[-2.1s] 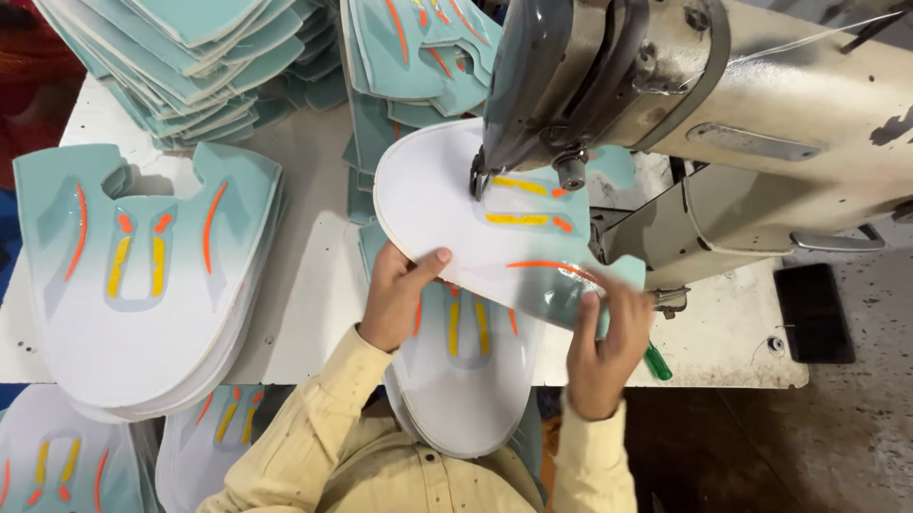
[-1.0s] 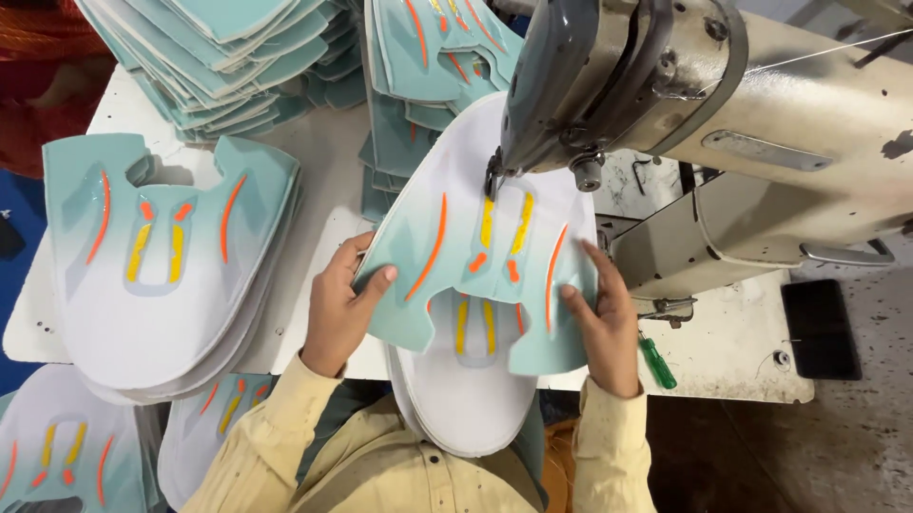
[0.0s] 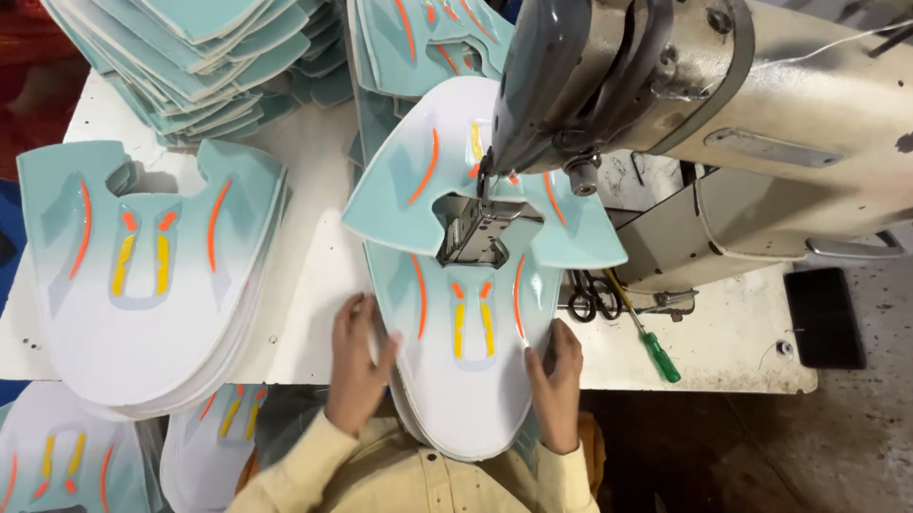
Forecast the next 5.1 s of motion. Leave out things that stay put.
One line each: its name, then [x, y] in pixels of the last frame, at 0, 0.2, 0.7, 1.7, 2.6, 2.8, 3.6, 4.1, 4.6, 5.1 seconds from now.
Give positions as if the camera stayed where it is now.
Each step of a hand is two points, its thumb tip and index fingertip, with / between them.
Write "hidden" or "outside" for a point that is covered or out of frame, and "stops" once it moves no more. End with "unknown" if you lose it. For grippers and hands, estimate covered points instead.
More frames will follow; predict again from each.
teal and white shoe upper: [489, 154] [489, 154] [489, 154] [489, 154] [495, 69] [497, 76] outside [429, 10] stops
teal and white shoe upper: [472, 329] [473, 332] [496, 308] [493, 237] [505, 229] [505, 229] [505, 229] [502, 230] [499, 217] [505, 185]
black scissors: [591, 291] [591, 291] [591, 291] hidden [599, 282] [641, 254] [591, 181] [592, 279] hidden hidden
left hand: [390, 330]/[370, 295] [423, 373]/[380, 315] [426, 327]/[423, 272] [432, 240]/[419, 200] [425, 86]/[422, 26] [428, 97]/[432, 57] [409, 3]/outside [455, 280]/[437, 223] [450, 267]/[436, 227] [455, 214]/[442, 180]
right hand: [530, 353]/[559, 321] [533, 354]/[553, 325] [554, 333]/[551, 302] [556, 247]/[574, 213] [607, 297]/[603, 281] [636, 280]/[636, 260] [576, 203]/[595, 177] [601, 264]/[608, 244] [547, 239]/[557, 203] [552, 201]/[562, 168]

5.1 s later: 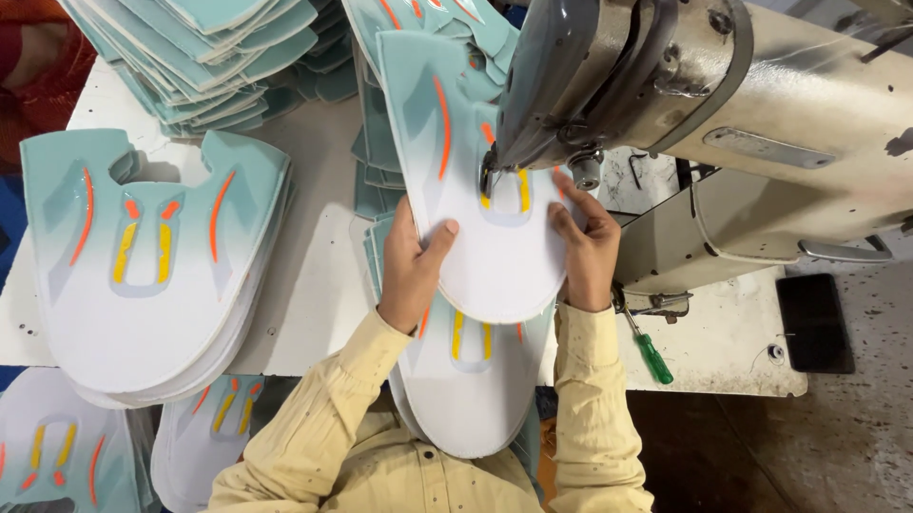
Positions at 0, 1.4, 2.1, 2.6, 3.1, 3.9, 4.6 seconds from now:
teal and white shoe upper: [505, 194] [533, 206] [508, 248] [510, 217] [495, 162] stops
teal and white shoe upper: [472, 346] [472, 346] [472, 346] [472, 346] [472, 346] [475, 350] [486, 320]
left hand: [454, 223]/[442, 189] [437, 227]/[443, 213] [395, 295]/[388, 262] [388, 233]/[381, 204] [365, 204]/[370, 186] [428, 392]/[407, 344] [419, 320]/[426, 291]
right hand: [551, 210]/[561, 176] [559, 274]/[581, 241] [576, 326]/[589, 299] [563, 269]/[578, 230] [639, 253]/[624, 227] [535, 367]/[547, 341] [553, 339]/[542, 314]

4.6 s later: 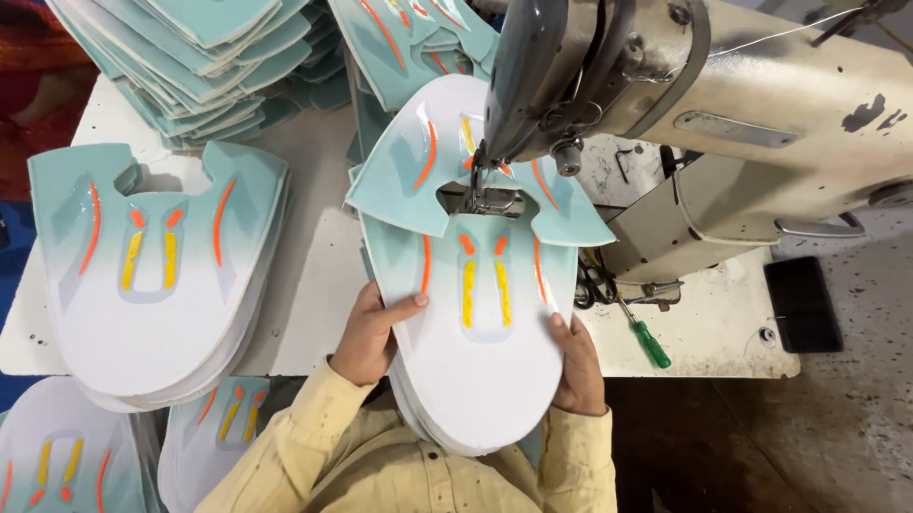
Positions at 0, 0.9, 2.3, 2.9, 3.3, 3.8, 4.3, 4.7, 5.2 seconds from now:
teal and white shoe upper: [476, 143] [476, 143] [497, 73] [491, 68] [483, 68] outside [368, 6] stops
teal and white shoe upper: [485, 295] [494, 235] [500, 220] [500, 220] [500, 220] [500, 220] [496, 225] [492, 219] [496, 180]
black scissors: [593, 278] hidden [584, 206] [582, 192] [574, 191] [613, 212] hidden hidden hidden
left hand: [422, 298]/[428, 272] [438, 225]/[440, 212] [433, 85]/[441, 51] [432, 84]/[435, 58] [432, 81]/[434, 51] [367, 12]/outside [450, 263]/[436, 205] [441, 262]/[430, 227] [446, 201]/[436, 174]
right hand: [551, 317]/[540, 296] [555, 259]/[562, 226] [582, 239]/[587, 231] [582, 221]/[593, 218] [573, 223]/[576, 202] [591, 223]/[603, 207] [580, 243]/[588, 211] [538, 241]/[547, 208] [542, 194]/[549, 164]

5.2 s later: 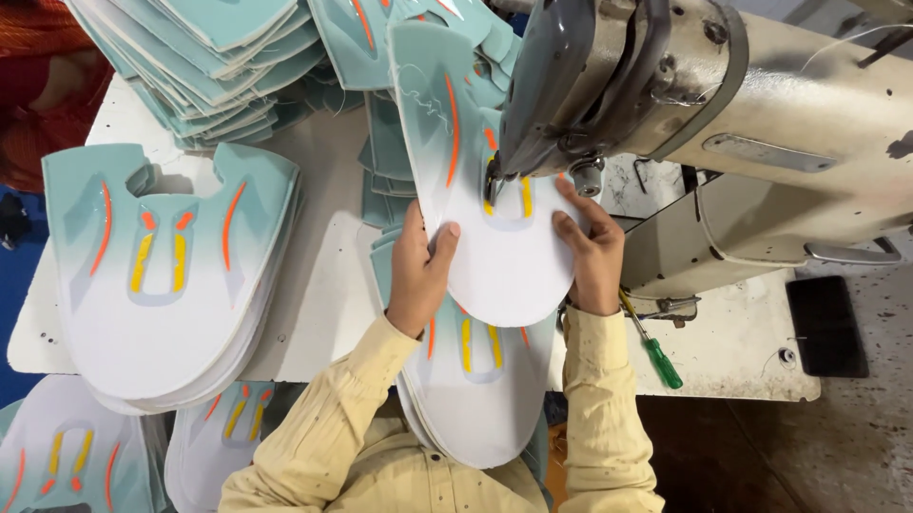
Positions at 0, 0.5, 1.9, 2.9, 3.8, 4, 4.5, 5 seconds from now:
teal and white shoe upper: [508, 200] [521, 199] [509, 235] [499, 174] [479, 164] stops
teal and white shoe upper: [481, 349] [481, 349] [481, 349] [481, 349] [494, 324] [502, 300] [503, 257] [508, 235]
left hand: [456, 224]/[446, 194] [434, 226]/[441, 202] [441, 306]/[433, 274] [412, 191]/[396, 161] [429, 328]/[441, 310] [435, 301]/[441, 279] [442, 250]/[444, 233] [369, 202]/[342, 169]
right hand: [556, 215]/[564, 184] [544, 259]/[570, 224] [499, 355]/[503, 311] [582, 223]/[589, 203] [554, 342]/[535, 329] [552, 329]/[566, 291] [554, 284]/[571, 253] [591, 295]/[600, 281]

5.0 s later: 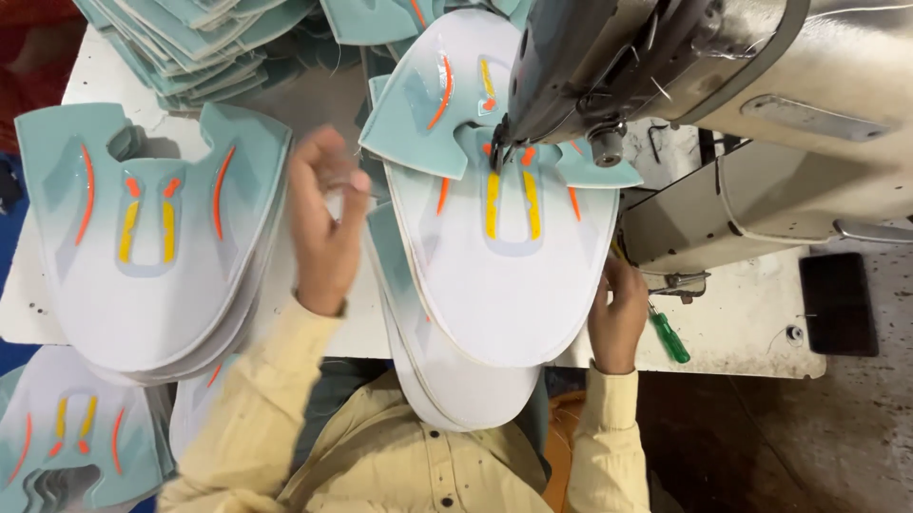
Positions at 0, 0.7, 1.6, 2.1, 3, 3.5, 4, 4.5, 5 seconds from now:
teal and white shoe upper: [495, 88] [514, 51] outside hidden hidden hidden hidden hidden hidden
teal and white shoe upper: [512, 208] [512, 208] [512, 208] [504, 203] [506, 170] [517, 169] [533, 178] [528, 187] [513, 202]
black scissors: hidden [612, 205] [617, 252] hidden hidden hidden hidden [600, 284] [600, 284]
left hand: [366, 175]/[335, 138] [459, 69]/[465, 28] outside [456, 260]/[440, 212] [454, 198]/[442, 164] [417, 197]/[427, 177] [461, 229]/[470, 214] [467, 245]/[469, 226] [414, 267]/[402, 227]
right hand: [598, 275]/[608, 261] [623, 246]/[624, 217] [599, 273]/[611, 249] [581, 210]/[590, 168] [562, 165]/[567, 156] [557, 215]/[579, 188] [591, 276]/[594, 253] [531, 279]/[559, 243] [577, 282]/[581, 247]

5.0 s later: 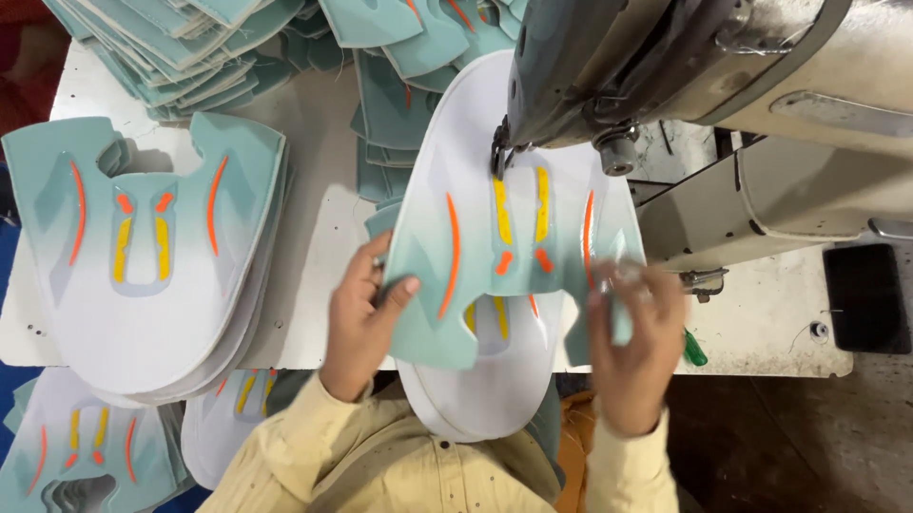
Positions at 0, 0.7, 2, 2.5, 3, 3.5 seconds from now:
teal and white shoe upper: [522, 211] [517, 177] [502, 134] stops
teal and white shoe upper: [488, 325] [488, 325] [483, 345] [499, 333] [503, 295] [520, 238]
left hand: [417, 281]/[404, 237] [396, 196]/[381, 164] [435, 370]/[400, 309] [415, 298]/[425, 270] [428, 274]/[427, 250] [444, 223]/[440, 195]
right hand: [592, 296]/[596, 260] [585, 227]/[607, 188] [540, 346]/[568, 316] [567, 325]/[562, 304] [581, 291]/[577, 267] [595, 232]/[593, 213]

